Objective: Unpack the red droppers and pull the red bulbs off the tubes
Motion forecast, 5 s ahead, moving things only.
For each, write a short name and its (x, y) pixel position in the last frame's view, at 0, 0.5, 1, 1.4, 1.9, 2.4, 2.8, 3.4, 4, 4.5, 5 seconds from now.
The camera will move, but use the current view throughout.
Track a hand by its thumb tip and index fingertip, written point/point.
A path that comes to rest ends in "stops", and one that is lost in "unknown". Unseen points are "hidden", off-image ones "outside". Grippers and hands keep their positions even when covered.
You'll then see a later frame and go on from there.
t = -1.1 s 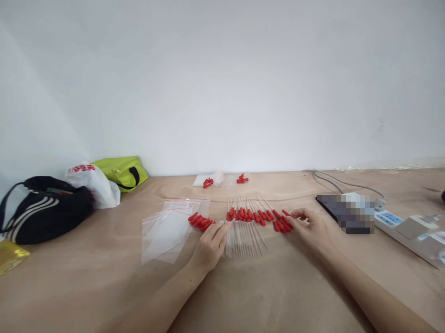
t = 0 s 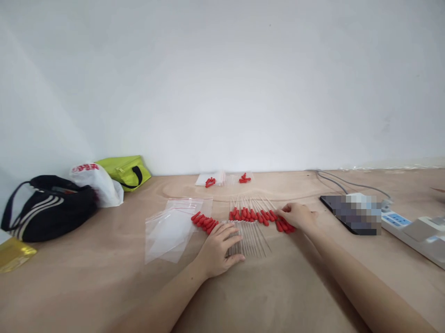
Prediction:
red dropper bulb: (273, 215) (266, 216) (253, 250) (251, 254) (254, 256) (268, 242) (285, 206) (280, 213) hidden hidden hidden
clear glass dropper tube: (266, 204) (258, 207) (242, 250) (241, 255) (245, 257) (231, 243) (239, 222) (248, 237) hidden hidden hidden
red dropper bulb: hidden hidden hidden (272, 215) (272, 215) (272, 215) (272, 215) (272, 215) (271, 213) (273, 206) (256, 251)
clear glass dropper tube: hidden hidden hidden hidden hidden hidden (264, 204) (264, 204) (263, 204) (263, 195) (246, 250)
left hand: (244, 259)/(244, 240) (235, 242)/(237, 223) (243, 249)/(245, 250) (241, 251)/(244, 255) (241, 253)/(244, 255) (233, 243)/(236, 246) (230, 234)/(241, 221) (254, 246)/(254, 244) (253, 259)/(254, 245) (241, 247)/(243, 228) (246, 250)/(250, 248)
right hand: (277, 210)/(282, 217) (273, 217)/(273, 218) (254, 250)/(252, 249) (256, 254)/(254, 255) (260, 258)/(256, 259) (272, 245)/(266, 245) (289, 210)/(286, 207) (279, 210)/(283, 217) (271, 208)/(273, 212) (272, 206)/(272, 210) (256, 251)/(256, 252)

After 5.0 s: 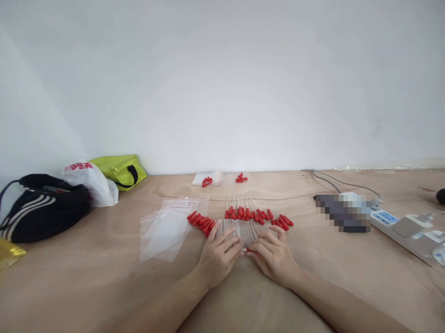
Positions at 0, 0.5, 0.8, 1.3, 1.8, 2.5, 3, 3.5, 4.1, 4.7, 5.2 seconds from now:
red dropper bulb: (250, 250) (249, 255) (250, 256) (265, 234) (276, 206) (275, 211) hidden hidden hidden hidden hidden
clear glass dropper tube: (241, 249) (240, 255) (242, 256) (231, 245) (241, 227) (246, 239) hidden hidden hidden hidden hidden
red dropper bulb: hidden hidden hidden hidden hidden (256, 216) (254, 214) (258, 214) (252, 243) (278, 232) (280, 199)
clear glass dropper tube: hidden hidden hidden hidden hidden hidden (249, 203) (250, 205) (240, 244) (212, 238) (235, 224)
left hand: (242, 249)/(245, 247) (239, 252)/(241, 256) (239, 252)/(241, 257) (224, 245)/(229, 243) (239, 233)/(248, 228) (259, 262)/(253, 242) (248, 257)/(251, 244) (237, 245)/(241, 230) (241, 243)/(243, 244) (210, 240)/(215, 240) (230, 234)/(242, 221)
right hand: (251, 250)/(251, 251) (253, 257)/(251, 258) (255, 258)/(253, 261) (270, 238)/(264, 233) (279, 208)/(279, 212) (274, 205)/(276, 211) (247, 211)/(251, 216) (258, 214)/(257, 218) (255, 248)/(251, 241) (279, 236)/(276, 233) (279, 204)/(280, 200)

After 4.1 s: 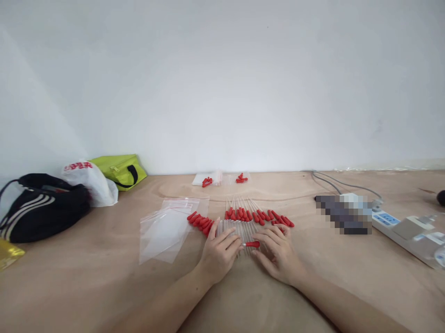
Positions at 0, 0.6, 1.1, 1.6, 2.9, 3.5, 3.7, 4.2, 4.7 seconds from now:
red dropper bulb: (252, 244) (279, 233) (280, 200) (276, 212) hidden hidden hidden hidden hidden
clear glass dropper tube: (241, 245) (212, 239) (235, 225) (247, 236) hidden hidden hidden hidden hidden
red dropper bulb: hidden hidden (264, 217) (264, 217) (266, 217) (269, 223) (262, 245) (252, 250) (251, 259)
clear glass dropper tube: hidden hidden hidden (256, 206) (257, 206) (258, 212) (244, 237) (242, 249) (243, 259)
left hand: (241, 244)/(244, 244) (210, 241)/(215, 241) (231, 235)/(242, 222) (253, 246)/(254, 246) (224, 269)/(211, 254) (221, 251)/(219, 245) (230, 250)/(234, 239) (242, 249)/(243, 249) (240, 255)/(241, 258)
right hand: (255, 249)/(251, 242) (280, 237)/(276, 234) (280, 205)/(280, 201) (276, 208)/(279, 213) (260, 223)/(268, 226) (273, 228)/(276, 233) (268, 248)/(268, 249) (253, 254)/(250, 248) (257, 260)/(253, 261)

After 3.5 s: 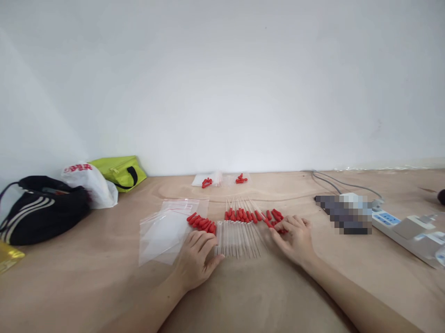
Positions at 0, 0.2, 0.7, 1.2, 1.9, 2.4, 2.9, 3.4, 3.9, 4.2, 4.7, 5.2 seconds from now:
red dropper bulb: (268, 224) (262, 246) (251, 251) (251, 260) (274, 224) (271, 212) (270, 214) hidden hidden hidden hidden hidden
clear glass dropper tube: (257, 213) (244, 238) (242, 250) (243, 260) (225, 236) (249, 234) (253, 242) hidden hidden hidden hidden hidden
red dropper bulb: hidden hidden (263, 218) (263, 218) (263, 218) (263, 218) (263, 218) (264, 216) (261, 228) (251, 250) (249, 252) (247, 258)
clear glass dropper tube: hidden hidden hidden hidden hidden (254, 207) (254, 207) (255, 206) (247, 218) (238, 249) (239, 251) (239, 257)
left hand: (221, 253)/(219, 246) (230, 251)/(233, 240) (242, 250)/(243, 250) (240, 256)/(241, 259) (220, 245)/(231, 236) (250, 240)/(254, 243) (267, 267)/(258, 249) (259, 259)/(257, 247) (233, 247)/(237, 233) (235, 248)/(239, 243) (238, 251)/(241, 250) (236, 255)/(239, 257)
right hand: (273, 228)/(276, 234) (268, 249)/(268, 250) (253, 255)/(250, 249) (257, 261)/(253, 262) (279, 230)/(271, 224) (273, 212)/(275, 215) (267, 211)/(272, 216) (265, 220)/(268, 222) (269, 232)/(267, 235) (261, 252)/(256, 252) (250, 253)/(246, 249) (252, 259)/(249, 259)

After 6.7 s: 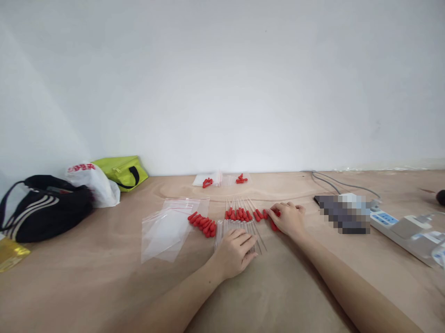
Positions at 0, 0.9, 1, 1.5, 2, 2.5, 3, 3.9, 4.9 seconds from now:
red dropper bulb: (259, 214) (261, 213) (262, 212) (256, 233) (247, 243) (247, 248) (248, 250) (271, 204) hidden
clear glass dropper tube: (252, 204) (253, 204) (253, 204) (242, 234) (238, 243) (239, 248) (241, 250) (244, 228) (256, 238)
left hand: (257, 254)/(258, 241) (256, 255)/(255, 238) (255, 255)/(255, 238) (234, 242)/(239, 228) (237, 242)/(240, 243) (235, 245)/(239, 248) (236, 246)/(239, 250) (240, 236)/(250, 227) (266, 257)/(269, 246)
right hand: (268, 210)/(272, 214) (262, 209)/(263, 216) (263, 209)/(263, 215) (265, 235)/(260, 235) (249, 244)/(247, 241) (253, 248)/(250, 250) (254, 251)/(250, 255) (273, 206)/(273, 207) (257, 210)/(261, 213)

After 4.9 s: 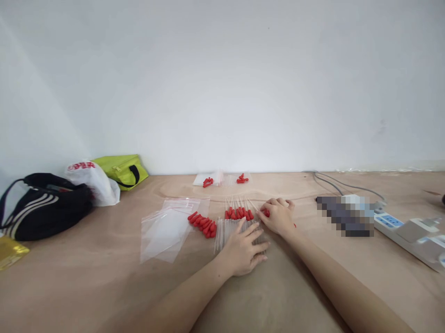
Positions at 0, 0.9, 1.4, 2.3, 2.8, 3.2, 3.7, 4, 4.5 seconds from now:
red dropper bulb: (261, 215) (268, 228) (251, 251) (250, 255) (267, 220) (284, 210) (283, 219) (284, 219) hidden
clear glass dropper tube: (253, 205) (252, 219) (240, 250) (242, 255) (229, 233) (254, 228) (261, 239) stops
left hand: (268, 259)/(271, 248) (233, 239)/(233, 227) (240, 249)/(242, 251) (238, 251)/(239, 255) (224, 241)/(234, 232) (250, 238)/(257, 236) (270, 252)/(267, 248) (275, 260)/(267, 244) (235, 217)/(228, 218)
right hand: (259, 210)/(262, 213) (267, 227)/(266, 228) (248, 253)/(248, 250) (254, 256)/(255, 261) (273, 226)/(266, 219) (286, 214)/(289, 214) (282, 217)/(285, 220) stops

